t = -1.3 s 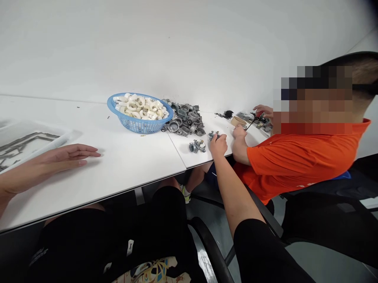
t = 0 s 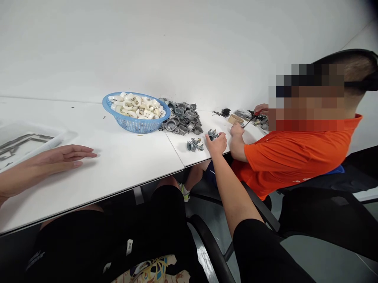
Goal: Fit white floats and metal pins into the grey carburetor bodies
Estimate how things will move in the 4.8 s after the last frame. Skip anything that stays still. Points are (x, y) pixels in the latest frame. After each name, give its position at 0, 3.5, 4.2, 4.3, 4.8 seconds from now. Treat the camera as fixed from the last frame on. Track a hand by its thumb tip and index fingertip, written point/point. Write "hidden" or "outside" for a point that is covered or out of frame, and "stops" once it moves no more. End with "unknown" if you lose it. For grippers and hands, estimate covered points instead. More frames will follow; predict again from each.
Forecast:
right hand: (207, 135)/(218, 133) (208, 136)/(211, 131) stops

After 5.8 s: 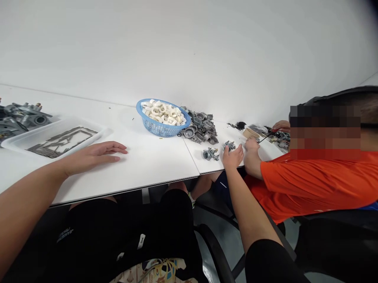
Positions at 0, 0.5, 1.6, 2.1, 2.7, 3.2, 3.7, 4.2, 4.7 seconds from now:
grey carburetor body: (211, 154) (211, 154) (212, 152) (214, 150) (218, 148) (219, 146) (219, 145) (219, 145) (222, 150)
right hand: (228, 146)/(241, 143) (205, 157)/(224, 154) (208, 156)/(213, 150) (207, 151)/(218, 150) (211, 148)/(221, 148) (214, 147)/(219, 148) (214, 147)/(220, 148) (215, 146)/(221, 147) (215, 151)/(227, 155)

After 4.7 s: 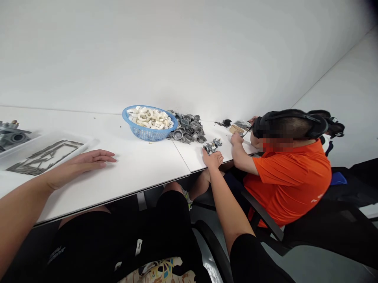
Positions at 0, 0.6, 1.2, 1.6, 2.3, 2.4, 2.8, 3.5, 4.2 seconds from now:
grey carburetor body: (210, 148) (218, 151) (224, 150) stops
right hand: (203, 149)/(215, 152) (213, 152)/(225, 155) (220, 152)/(228, 152) (220, 153)/(227, 150) (220, 152)/(226, 153) (219, 151)/(227, 153) (220, 151)/(228, 151) (222, 152)/(227, 151) (223, 148)/(228, 146)

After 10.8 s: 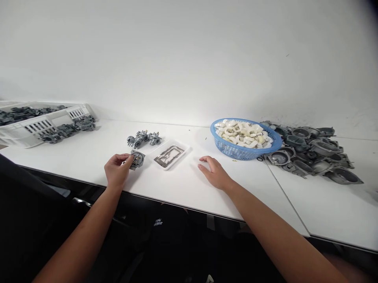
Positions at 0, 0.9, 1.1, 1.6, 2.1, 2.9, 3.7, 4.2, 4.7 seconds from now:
grey carburetor body: (136, 160) (208, 156) (209, 161) (208, 161) (207, 164) (208, 164) stops
white plastic float: hidden hidden hidden hidden hidden (249, 132) (212, 158) (211, 156) (209, 156)
left hand: (134, 156)/(128, 160) (208, 151)/(199, 155) (210, 154)/(203, 159) (208, 155)/(203, 159) (209, 155)/(205, 158) (209, 155)/(206, 159) (208, 156)/(207, 158) (208, 156)/(207, 157) (205, 159)/(207, 159)
right hand: (200, 165)/(200, 162) (204, 163)/(209, 152) (201, 169)/(208, 151) (202, 170)/(208, 152) (240, 136)/(245, 138) (248, 129)/(243, 127) (213, 152)/(204, 152) (215, 152)/(206, 148) (212, 158)/(205, 151)

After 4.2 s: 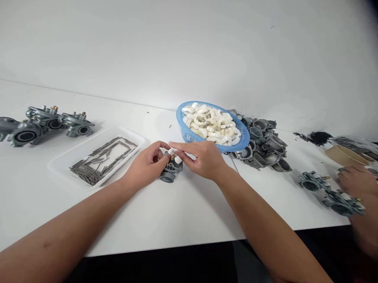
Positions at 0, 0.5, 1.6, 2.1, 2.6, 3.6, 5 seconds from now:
grey carburetor body: (170, 170) (171, 171) (170, 169) (171, 168) (172, 166) stops
left hand: (171, 156)/(169, 156) (167, 160)/(169, 159) (165, 148)/(166, 159) (175, 167)/(179, 158) (177, 181)/(177, 155) (179, 175)/(172, 154) (181, 164)/(176, 153)
right hand: (181, 151)/(167, 145) (176, 162)/(167, 149) (175, 164)/(162, 151) (175, 166)/(174, 146) (174, 168)/(179, 159) (178, 162)/(179, 148) (179, 162)/(180, 145)

